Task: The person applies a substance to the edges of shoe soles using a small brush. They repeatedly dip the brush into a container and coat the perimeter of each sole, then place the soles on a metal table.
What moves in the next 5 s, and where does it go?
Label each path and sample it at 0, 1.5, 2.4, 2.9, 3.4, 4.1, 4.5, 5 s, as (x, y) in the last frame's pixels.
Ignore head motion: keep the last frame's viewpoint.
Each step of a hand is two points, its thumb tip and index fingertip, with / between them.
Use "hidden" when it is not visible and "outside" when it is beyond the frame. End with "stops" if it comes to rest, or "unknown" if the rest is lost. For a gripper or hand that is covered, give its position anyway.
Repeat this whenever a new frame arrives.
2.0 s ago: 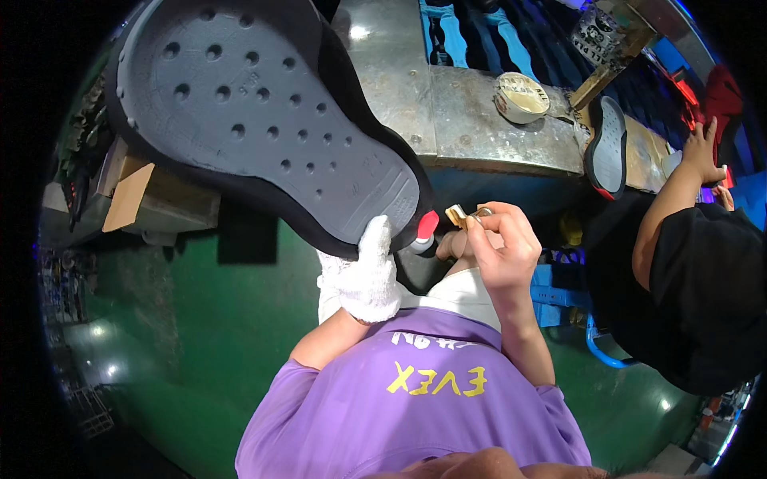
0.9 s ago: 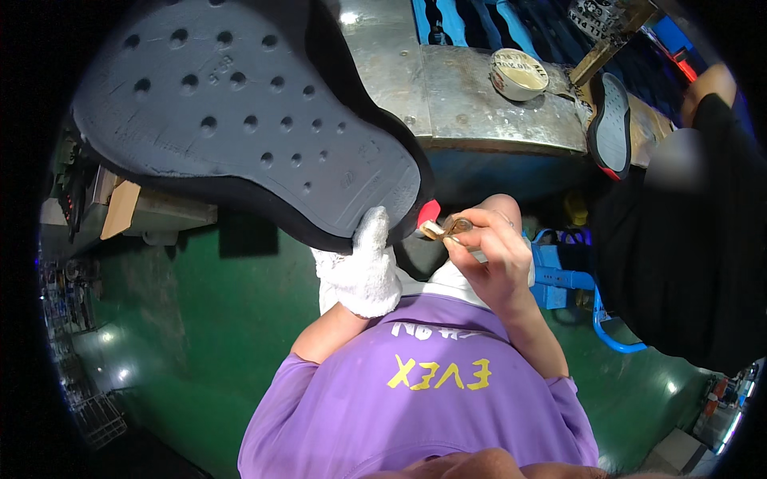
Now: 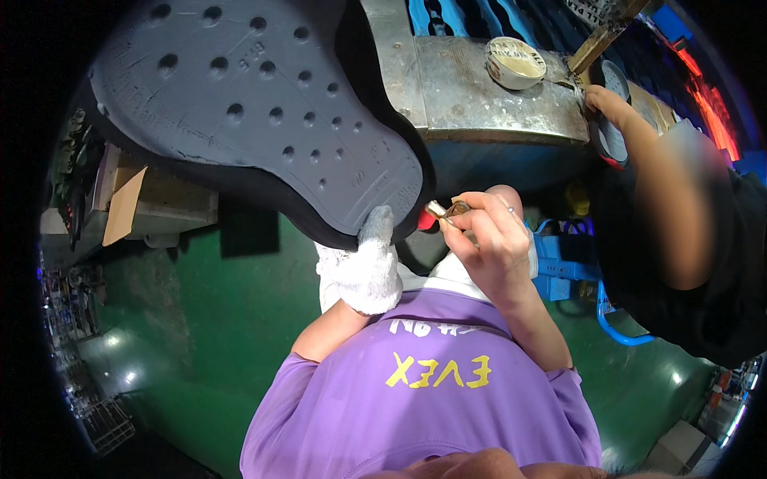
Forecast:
grey and black shoe sole with red tip: (273, 120) (264, 120) (267, 120) (269, 118) (271, 118) (287, 110) (449, 94) (615, 114)
small glue brush: (447, 212) (457, 221) (451, 231) (442, 247) (473, 218) (484, 206) (480, 230) hidden
left hand: (383, 213)/(343, 190) (374, 211)/(332, 183) (375, 212)/(331, 184) (374, 214)/(334, 179) (378, 212)/(334, 183) (385, 213)/(344, 181) (443, 198)/(426, 164) (597, 135)/(591, 136)
right hand: (451, 222)/(460, 225) (456, 234)/(471, 229) (452, 244)/(467, 237) (440, 263)/(452, 258) (469, 233)/(484, 229) (485, 215)/(492, 216) (473, 224)/(476, 223) (462, 225)/(468, 219)

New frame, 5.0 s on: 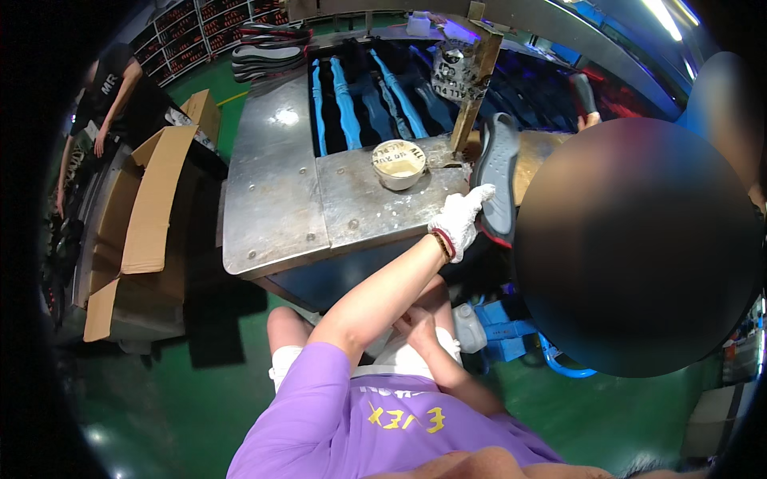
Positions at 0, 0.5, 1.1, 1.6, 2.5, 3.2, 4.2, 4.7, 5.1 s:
left hand: (486, 204)/(483, 206) (412, 268)/(414, 256) (482, 266)/(488, 262) (337, 322)/(329, 328) (355, 322)/(355, 321) stops

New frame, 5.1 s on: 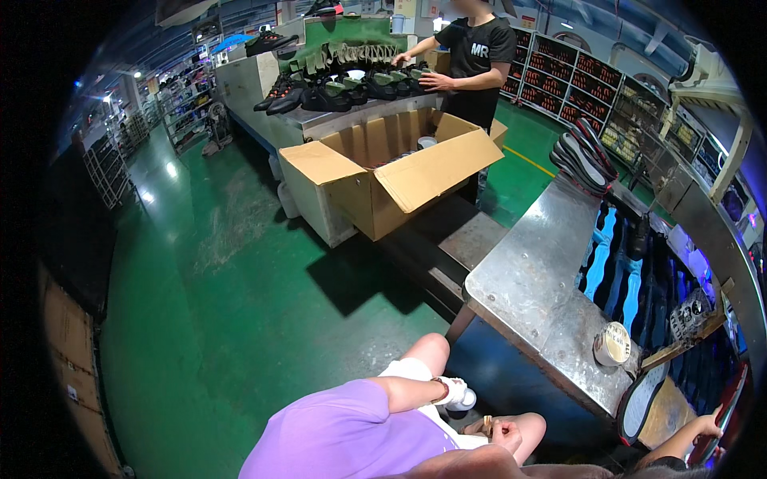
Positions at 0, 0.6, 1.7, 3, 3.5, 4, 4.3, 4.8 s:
left hand: (457, 400)/(455, 400) (457, 398)/(456, 397) (456, 404)/(443, 406) (456, 401)/(450, 406) (456, 401)/(450, 404) (453, 399)/(448, 403) (448, 397)/(445, 399) (467, 381)/(465, 389)

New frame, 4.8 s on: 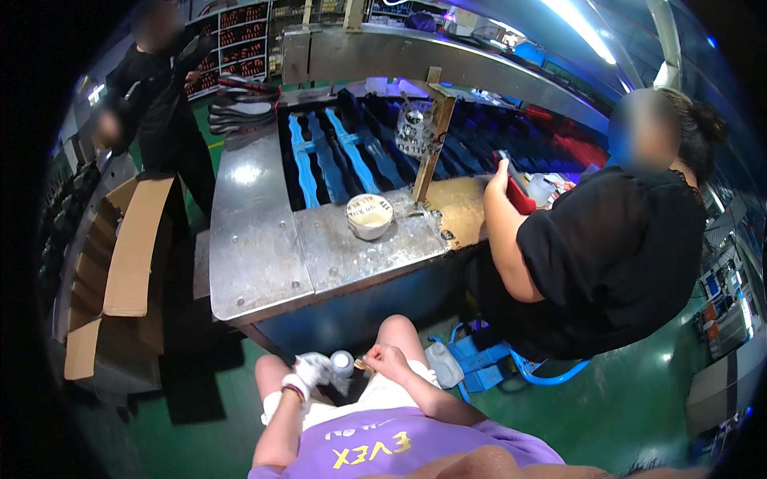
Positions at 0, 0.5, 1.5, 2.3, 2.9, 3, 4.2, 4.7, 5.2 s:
left hand: (320, 358)/(327, 364) (384, 335)/(428, 328) (333, 385)/(333, 386) (342, 375)/(343, 379) (342, 374)/(340, 378) (342, 374)/(341, 379) (340, 380)/(343, 388) (339, 380)/(340, 389) (336, 377)/(335, 384)

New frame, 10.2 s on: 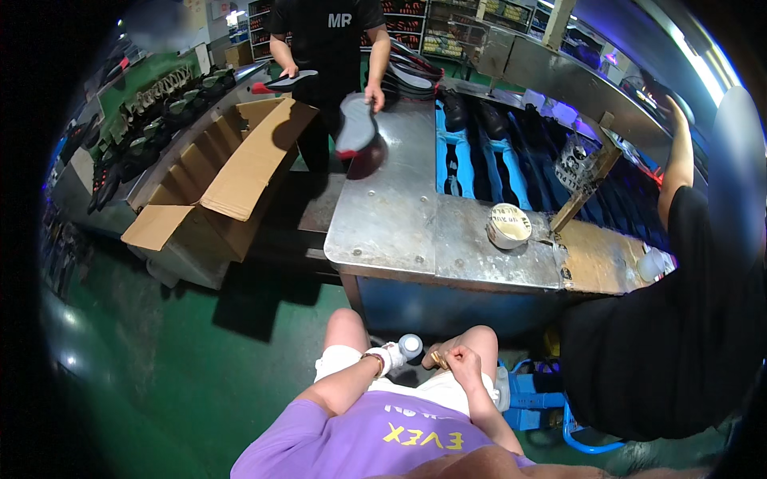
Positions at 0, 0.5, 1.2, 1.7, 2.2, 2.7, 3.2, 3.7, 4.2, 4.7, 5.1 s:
small glue brush: (440, 358) (501, 278) (511, 223) (517, 228) (519, 226) (530, 233) (454, 305) (443, 307) (455, 297) (449, 305) (445, 326)
grey and black shoe sole with red tip: (356, 125) (356, 125) (356, 125) (430, 205) (432, 239) (410, 223) (354, 202) (376, 211) (370, 214) (376, 215) (377, 217)
left hand: (404, 360)/(401, 360) (403, 360)/(401, 361) (420, 285)/(429, 261) (425, 255)/(428, 247) (412, 242)/(420, 240) (423, 285)/(412, 258) (410, 283)/(385, 267) (418, 297)/(394, 275) (412, 297)/(426, 293) stops
right hand: (445, 353)/(449, 356) (511, 282)/(515, 285) (516, 230)/(520, 230) (518, 226)/(525, 226) (521, 231)/(525, 230) (533, 233)/(539, 235) (462, 308)/(471, 307) (449, 311)/(458, 308) (461, 303)/(469, 300) (457, 309)/(464, 308) (452, 332)/(459, 329)

